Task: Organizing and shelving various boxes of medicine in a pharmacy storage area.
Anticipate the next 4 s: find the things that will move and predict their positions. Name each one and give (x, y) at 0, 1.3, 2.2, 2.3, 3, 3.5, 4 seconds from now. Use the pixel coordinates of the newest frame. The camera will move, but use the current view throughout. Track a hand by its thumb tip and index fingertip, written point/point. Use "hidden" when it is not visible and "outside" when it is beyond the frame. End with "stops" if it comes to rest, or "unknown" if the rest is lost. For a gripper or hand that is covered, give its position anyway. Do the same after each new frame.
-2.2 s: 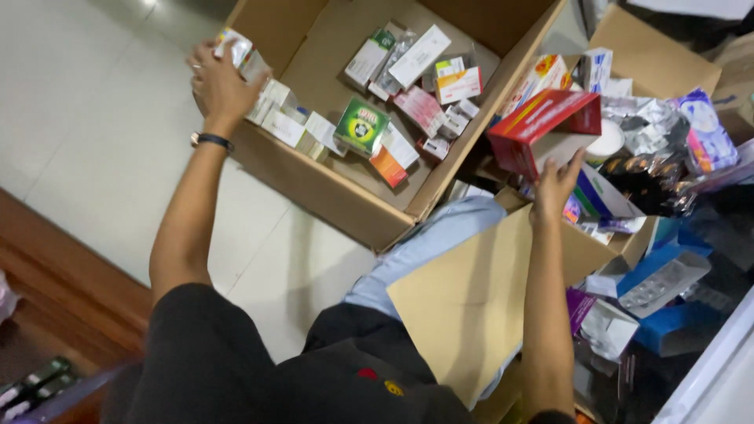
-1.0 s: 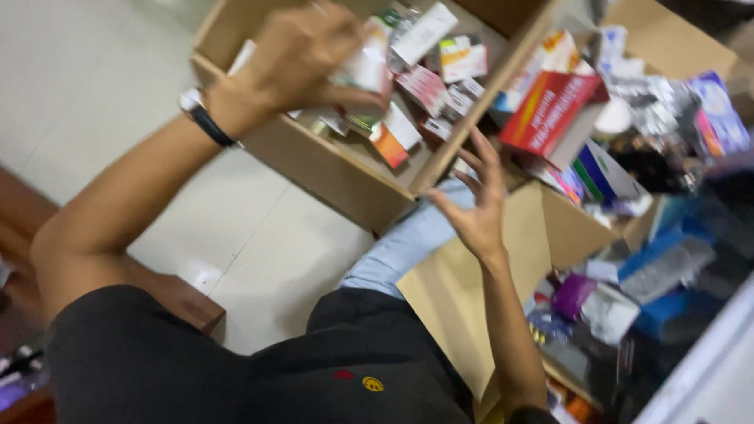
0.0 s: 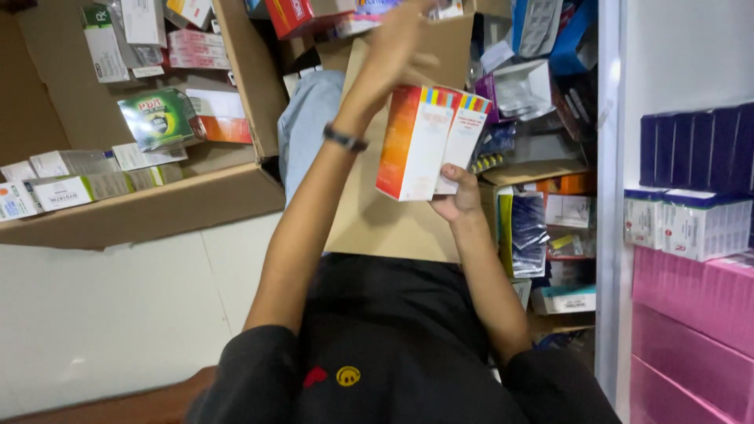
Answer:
white and orange medicine box with rainbow stripe: (415, 141) (536, 210) (530, 184) (529, 183) (517, 172) (513, 167) (510, 209)
white and orange vitamin box with apple picture: (464, 141) (512, 84) (514, 90) stops
left hand: (423, 8)/(430, 7) (523, 106)/(510, 65) (532, 161)/(544, 122) (522, 177)/(546, 135) (504, 194)/(505, 154) (496, 206)/(493, 164) (486, 229)/(528, 169)
right hand: (444, 170)/(427, 141) (525, 224)/(553, 208) (513, 208)/(542, 187) (509, 215)/(533, 190) (545, 190)/(554, 150) (504, 202)/(543, 157) (531, 239)/(545, 189)

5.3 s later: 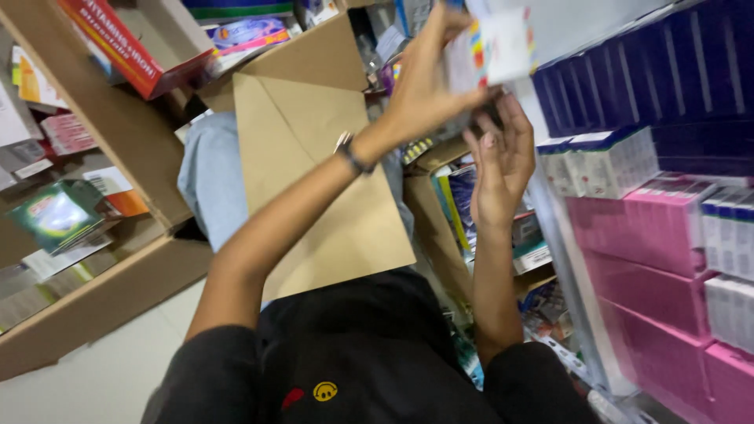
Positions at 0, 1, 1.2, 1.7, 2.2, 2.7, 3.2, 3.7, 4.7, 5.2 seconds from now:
white and orange medicine box with rainbow stripe: (491, 51) (570, 17) (600, 17) (643, 1) outside stops
white and orange vitamin box with apple picture: (403, 73) (403, 73) (403, 73) (403, 73) (420, 77) (442, 82) (444, 152) (448, 149) (422, 156) (420, 146)
left hand: (495, 83)/(470, 14) (524, 56)/outside (542, 43)/outside (591, 16)/outside outside (412, 117)/(405, 54) (419, 176)/(416, 119) (440, 195)/(416, 115) (385, 144)/(392, 105) (377, 147)/(415, 143)
right hand: (488, 137)/(508, 103) (508, 127)/(514, 110) (494, 133)/(498, 118) (443, 117)/(449, 108) (409, 90)/(409, 65) (435, 109)/(469, 62) (432, 180)/(484, 127) (437, 185)/(491, 166) (430, 201)/(448, 149) (435, 185)/(438, 158)

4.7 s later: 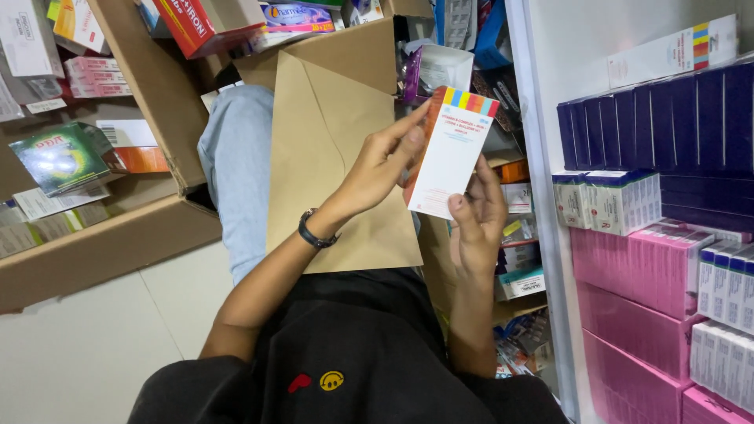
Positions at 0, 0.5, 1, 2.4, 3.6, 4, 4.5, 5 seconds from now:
white and orange vitamin box with apple picture: (450, 153) (446, 146) (461, 147) (466, 141) (640, 31) (639, 28) (636, 37) (625, 28)
left hand: (420, 133)/(430, 101) (406, 139)/(440, 144) (436, 172)/(431, 120) (445, 169)/(433, 112) (616, 55)/(632, 20) (618, 48)/(633, 18) (608, 57)/(653, 5) (594, 51)/(646, 13)
right hand: (450, 198)/(474, 153) (455, 185)/(461, 161) (450, 188)/(471, 153) (489, 174)/(467, 152) (459, 142)/(475, 122) (436, 136)/(438, 125) (455, 121)/(462, 107) (582, 15)/outside

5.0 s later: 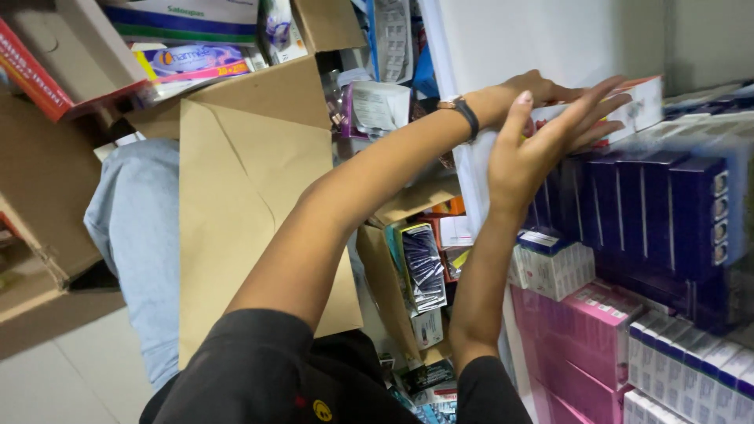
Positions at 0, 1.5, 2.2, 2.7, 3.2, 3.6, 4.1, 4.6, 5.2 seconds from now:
white and orange vitamin box with apple picture: (571, 120) hidden hidden (547, 160) stops
white and green Nystatin box: hidden outside outside (15, 315) (320, 199) (369, 194) (375, 210) (369, 227) (346, 231)
small Kiddyplus-C box: hidden outside outside outside (233, 182) (254, 183) (174, 269) stops
left hand: (543, 120)/(596, 86) outside outside (75, 316)/(2, 264) (276, 158)/(292, 150) (249, 171)/(248, 140) (327, 207)/(328, 163) (337, 219)/(374, 206) (359, 277)/(332, 189)
right hand: (525, 104)/(610, 90) (56, 319)/(16, 318) (40, 341)/outside (130, 322)/(62, 270) (335, 216)/(338, 186) (386, 215)/(365, 182) (378, 243)/(381, 199) (382, 262)/(385, 212) (383, 266)/(410, 217)

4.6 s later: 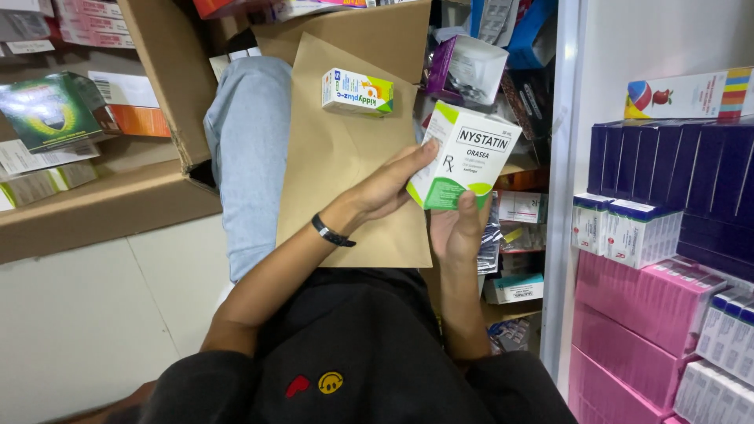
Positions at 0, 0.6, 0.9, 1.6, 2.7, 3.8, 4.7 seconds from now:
white and green Nystatin box: (465, 158) (455, 148) (449, 168) (456, 163) (469, 170) (477, 187) (491, 218)
left hand: (433, 146)/(463, 146) (455, 199)/(448, 106) (448, 203)/(455, 125) (448, 197)/(479, 152) (468, 185)/(471, 144) (460, 144)/(454, 152) (459, 158)/(475, 164)
right hand: (472, 194)/(473, 154) (478, 194)/(508, 154) (473, 191)/(493, 165) (475, 189)/(518, 144) (512, 195)/(498, 192) (505, 199)/(481, 213) (534, 252)/(547, 206)

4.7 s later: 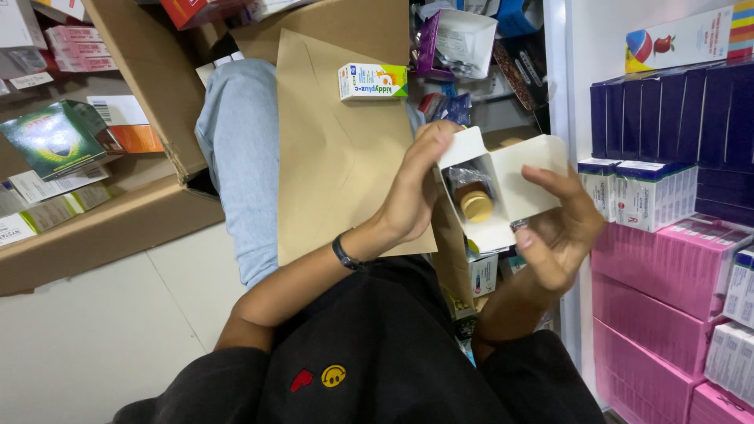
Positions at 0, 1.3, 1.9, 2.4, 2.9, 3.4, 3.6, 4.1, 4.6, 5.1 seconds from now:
white and green Nystatin box: (481, 196) (473, 152) (473, 150) (489, 163) (614, 29) (667, 13) (660, 15) (686, 6) outside outside
left hand: (443, 137)/(463, 142) (449, 136)/(462, 128) (446, 130)/(459, 134) (475, 160)/(478, 125) (576, 92)/outside (632, 38)/outside (628, 35)/outside (629, 36)/outside (719, 225)/outside (647, 227)/(708, 224)
right hand: (531, 227)/(539, 177) (485, 173)/(479, 154) (469, 168)/(467, 145) (509, 151)/(518, 134) (598, 48)/(610, 43) (640, 43)/outside (631, 44)/outside (630, 68)/(697, 12) (744, 242)/outside outside

